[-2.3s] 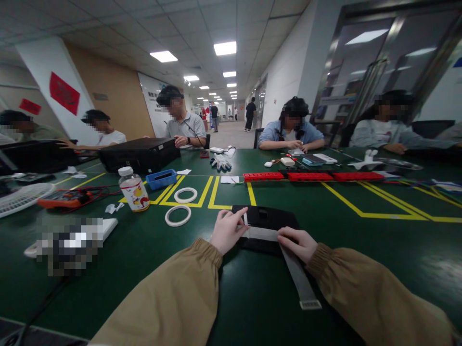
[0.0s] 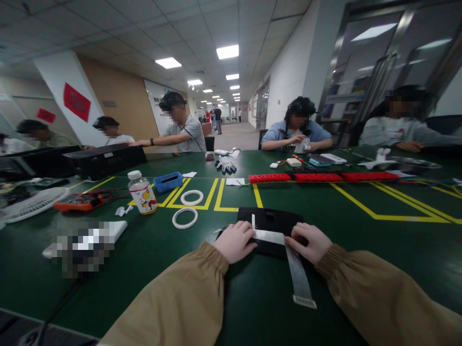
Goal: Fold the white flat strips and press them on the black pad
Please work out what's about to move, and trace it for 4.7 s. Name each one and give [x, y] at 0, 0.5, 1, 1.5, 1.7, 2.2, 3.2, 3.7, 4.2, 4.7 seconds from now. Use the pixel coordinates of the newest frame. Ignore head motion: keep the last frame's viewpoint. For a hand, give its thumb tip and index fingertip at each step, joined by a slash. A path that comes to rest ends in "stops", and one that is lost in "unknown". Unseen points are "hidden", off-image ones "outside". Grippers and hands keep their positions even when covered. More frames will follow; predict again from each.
black pad: [269, 232] [269, 232] [269, 232] [270, 232] [271, 231] [277, 230] [437, 205] hidden hidden hidden
white flat ribbon strip: [280, 238] [285, 237] [291, 246] [292, 245] [293, 246] [301, 247] [436, 215] [432, 224] [426, 236] [419, 250]
left hand: [257, 245]/[256, 238] [255, 244]/[261, 237] [255, 242]/[259, 244] [257, 241]/[254, 247] [261, 247]/[259, 251] [262, 252]/[266, 254] [262, 253]/[265, 254] [262, 254]/[265, 254] [263, 253]/[265, 253] [256, 244]/[260, 238]
right hand: [285, 237]/[294, 243] [274, 250]/[271, 224] [273, 259]/[269, 225] [273, 260]/[268, 223] [273, 259]/[268, 225] [278, 257]/[278, 234] [400, 212]/[448, 216] unknown

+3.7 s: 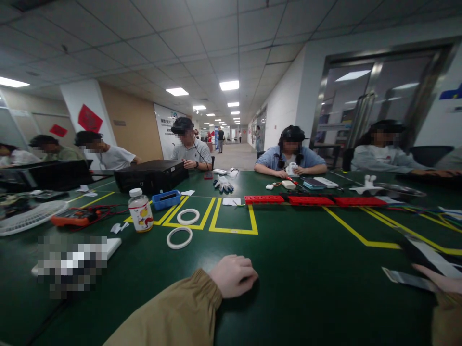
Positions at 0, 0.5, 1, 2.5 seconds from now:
white flat ribbon strip: [408, 252] [402, 263] [395, 277] [395, 277]
left hand: [254, 278]/[256, 279] [254, 278]/[256, 278] [248, 268]/[252, 262] [248, 269]/[253, 261]

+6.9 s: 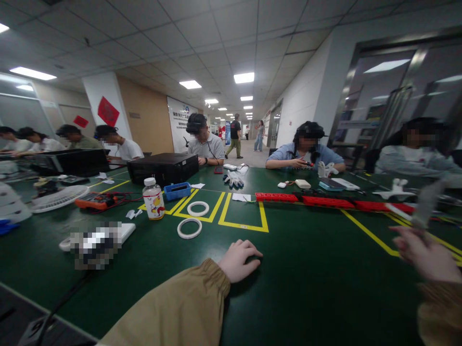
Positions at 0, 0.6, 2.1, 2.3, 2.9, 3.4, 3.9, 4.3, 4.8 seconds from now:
white flat ribbon strip: [422, 216] [289, 258] [308, 250] [306, 251] [307, 255] [308, 255] [306, 255] [297, 248] [295, 258]
left hand: [259, 262]/[263, 258] [256, 242]/[259, 254] [248, 233]/[248, 234] [246, 233]/[245, 236] [243, 231]/[245, 234] [243, 229]/[250, 240] [253, 244]/[253, 238] [242, 237]/[245, 234] [239, 237]/[244, 233]
right hand: [397, 225]/[386, 232] [297, 266]/[293, 248] [313, 246]/[314, 261] [311, 247]/[308, 257] [310, 247]/[306, 250] [311, 246]/[307, 249] [312, 250]/[306, 249] [302, 259]/[297, 239] [301, 257]/[293, 251]

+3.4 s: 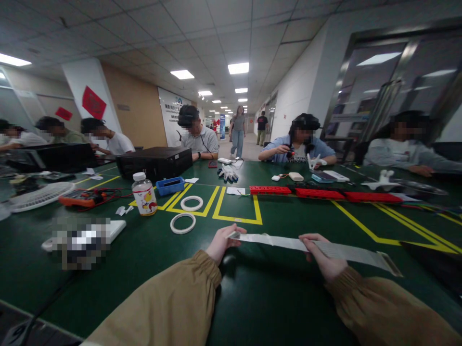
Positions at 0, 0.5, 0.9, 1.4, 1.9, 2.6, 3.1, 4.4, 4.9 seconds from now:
black pad: [435, 265] [435, 265] [435, 265] [435, 265] [435, 265] [435, 265] [435, 265] [435, 265] [417, 261]
white flat ribbon strip: [300, 245] [299, 245] [290, 239] [288, 249] [281, 266] [279, 267] [279, 266] [282, 262] [282, 262]
left hand: [237, 222]/[245, 232] [247, 236]/[247, 230] [236, 230]/[240, 227] [233, 230]/[238, 226] [256, 251]/[253, 251] [255, 251]/[254, 250] [257, 250]/[254, 245] [256, 261]/[249, 226] [259, 265]/[249, 221]
right hand: [304, 237]/[300, 240] [305, 241]/[299, 240] [295, 249]/[290, 230] [294, 248]/[286, 242] [285, 262]/[284, 267] [283, 265]/[281, 268] [282, 265]/[280, 267] [380, 247]/[398, 251] unknown

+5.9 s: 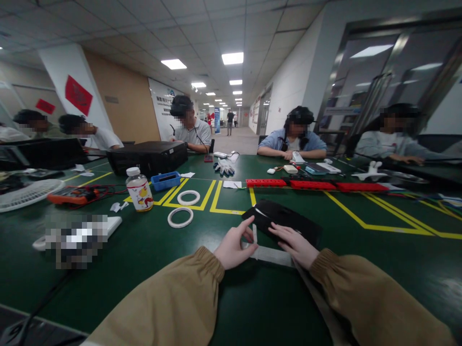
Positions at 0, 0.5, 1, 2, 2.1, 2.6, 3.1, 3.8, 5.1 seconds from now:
black pad: [282, 225] [265, 237] stops
white flat ribbon strip: [287, 259] [279, 255] [270, 241] [268, 242] [268, 242] [268, 243] [268, 243] [275, 244] [269, 243]
left hand: [256, 247]/[256, 217] [250, 242]/[249, 213] [250, 234]/[251, 213] [251, 237]/[253, 226] [251, 238]/[254, 226] [251, 245]/[253, 232] [251, 246]/[253, 235] [249, 248]/[254, 245] [238, 244]/[233, 214]
right hand: [280, 241]/[269, 230] [275, 246]/[267, 245] [273, 244]/[264, 234] [272, 248]/[264, 236] [272, 247]/[264, 236] [272, 249]/[265, 239] [272, 249]/[266, 242] [278, 248]/[271, 250] [260, 263]/[263, 228]

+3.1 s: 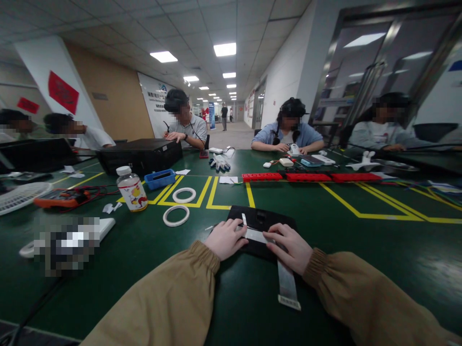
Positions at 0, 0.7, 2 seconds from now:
left hand: [248, 241]/[250, 230] [246, 243]/[251, 240] [235, 240]/[230, 210]
right hand: [269, 242]/[263, 237] [275, 241]/[268, 244] [258, 257]/[260, 222]

